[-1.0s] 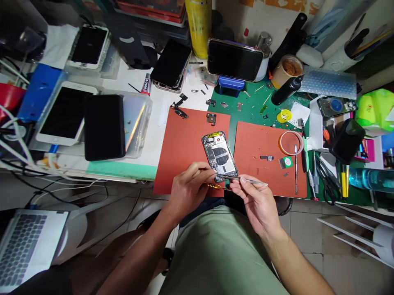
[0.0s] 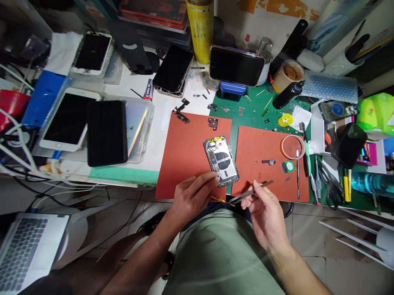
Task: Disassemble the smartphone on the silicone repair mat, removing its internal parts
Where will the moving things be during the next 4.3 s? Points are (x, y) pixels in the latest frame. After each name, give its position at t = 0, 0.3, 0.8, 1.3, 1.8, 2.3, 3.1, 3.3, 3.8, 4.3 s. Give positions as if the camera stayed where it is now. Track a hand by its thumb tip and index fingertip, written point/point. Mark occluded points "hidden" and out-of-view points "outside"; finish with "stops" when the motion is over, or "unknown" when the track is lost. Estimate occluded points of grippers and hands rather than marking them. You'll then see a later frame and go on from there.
gold precision screwdriver: (216, 198) (218, 218) (220, 214) (217, 210) (215, 212) (214, 212) (214, 212) (215, 210) (229, 219) (229, 218)
metal tweezers: (249, 193) (250, 193) (277, 186) (278, 164) (274, 165) (271, 165) (266, 177) (282, 192) (320, 182) (314, 181)
small square phone component: (236, 183) (245, 183) (260, 182) (263, 166) (259, 168) (255, 166) stops
left hand: (211, 186)/(220, 182) (214, 201)/(223, 201) (219, 194)/(227, 191) (219, 188)/(223, 187) (216, 190)/(221, 187) (214, 191)/(220, 187) (214, 191)/(219, 188) (215, 196)/(219, 193) (221, 219)/(225, 217) (224, 220)/(226, 214)
right hand: (255, 181)/(251, 194) (241, 188)/(238, 200) (262, 182)/(258, 192) (266, 165)/(267, 175) (262, 166)/(260, 175) (260, 167)/(260, 176) (258, 171)/(258, 174) (273, 189)/(268, 193) (316, 187)/(320, 183) (311, 180)/(314, 176)

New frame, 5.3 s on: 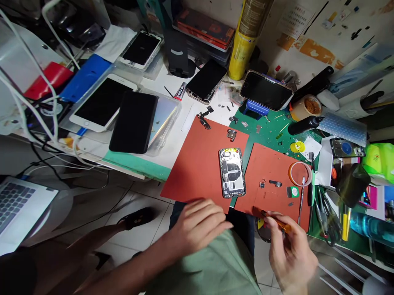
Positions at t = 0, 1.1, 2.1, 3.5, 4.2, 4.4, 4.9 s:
gold precision screwdriver: (280, 224) (244, 205) (244, 200) (238, 195) (241, 196) (243, 198) (253, 199)
left hand: (229, 224)/(228, 223) (219, 196)/(222, 198) (219, 195)/(223, 198) (219, 195)/(222, 197) (219, 195)/(222, 197) (219, 195)/(222, 198) (223, 199)/(225, 195)
right hand: (274, 225)/(280, 222) (240, 203)/(234, 193) (238, 196)/(236, 196) (237, 197)/(234, 205) (237, 199)/(234, 198) (238, 199)/(234, 196) (247, 196)/(247, 195)

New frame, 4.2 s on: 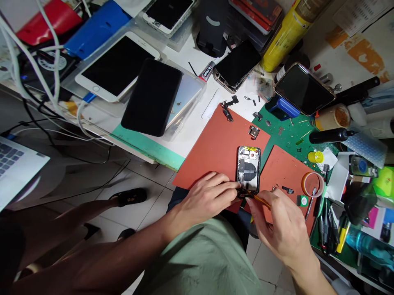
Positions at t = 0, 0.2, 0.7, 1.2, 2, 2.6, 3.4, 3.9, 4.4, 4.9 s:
opened smartphone chassis: (248, 169) (249, 168) (250, 169) (253, 170) (259, 171) (256, 171) (255, 169) (259, 166) stops
gold precision screwdriver: (262, 200) (263, 202) (274, 205) (289, 216) (298, 227) (278, 212) (293, 230) (294, 242) (298, 244) (283, 221)
left hand: (233, 194)/(236, 196) (233, 194)/(236, 197) (238, 198)/(240, 194) (239, 188)/(243, 193) (250, 186)/(245, 191) (235, 191)/(240, 194) (243, 184)/(241, 192) (286, 180)/(275, 182) (283, 178)/(273, 181) (241, 196)/(249, 185)
right hand: (256, 202)/(254, 200) (256, 202)/(254, 199) (266, 200)/(269, 200) (281, 213)/(289, 210) (291, 222)/(298, 220) (271, 209)/(276, 206) (286, 227)/(297, 224) (288, 240)/(296, 238) (292, 241)/(301, 239) (274, 218)/(283, 216)

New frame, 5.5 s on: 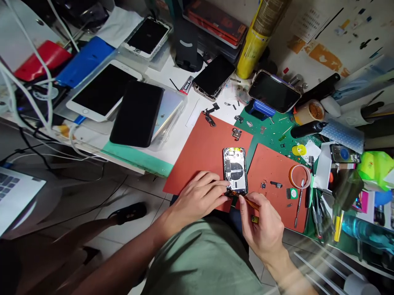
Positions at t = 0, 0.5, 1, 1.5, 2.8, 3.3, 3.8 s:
gold precision screwdriver: (251, 203) hidden hidden hidden (233, 194) stops
right hand: (243, 201)/(243, 198) (242, 197)/(230, 201) (235, 199)/(224, 201) (240, 199)/(228, 199) stops

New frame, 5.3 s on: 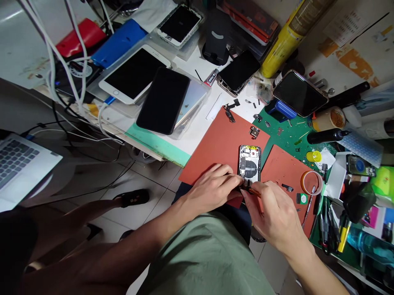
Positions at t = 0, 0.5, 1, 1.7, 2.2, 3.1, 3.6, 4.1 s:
opened smartphone chassis: (249, 166) (250, 167) (254, 166) (261, 165) (261, 165) (261, 165) (261, 165) (253, 168)
gold precision screwdriver: (256, 195) (271, 195) (282, 198) (312, 234) (318, 237) (293, 236) (220, 182) (227, 191)
left hand: (234, 186)/(241, 182) (241, 192)/(245, 184) (249, 187)/(250, 190) (278, 174)/(275, 176) (279, 175)/(277, 175) (292, 244)/(285, 226) (232, 186)/(232, 189) (234, 192)/(236, 182)
right hand: (253, 194)/(248, 193) (265, 195)/(266, 192) (276, 196)/(280, 195) (309, 231)/(313, 232) (316, 232)/(316, 234) (287, 235)/(293, 238) (263, 196)/(253, 189) (255, 189)/(244, 179)

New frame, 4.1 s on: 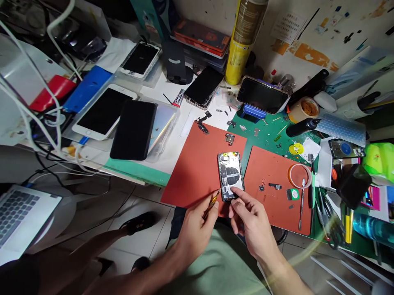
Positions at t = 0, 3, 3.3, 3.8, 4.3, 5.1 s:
gold precision screwdriver: (212, 203) (220, 211) (222, 220) (216, 214) (208, 207) (283, 235)
metal tweezers: hidden (325, 206) (325, 216) (284, 216) (322, 211) hidden
left hand: (217, 203)/(221, 192) (223, 206)/(224, 203) (222, 208)/(226, 210) (218, 214)/(220, 208) (213, 210)/(215, 205) (240, 224)/(247, 209)
right hand: (232, 197)/(229, 187) (328, 214)/(318, 214) (327, 226)/(321, 217) (285, 223)/(280, 218) (327, 221)/(322, 219) (290, 241)/(283, 232)

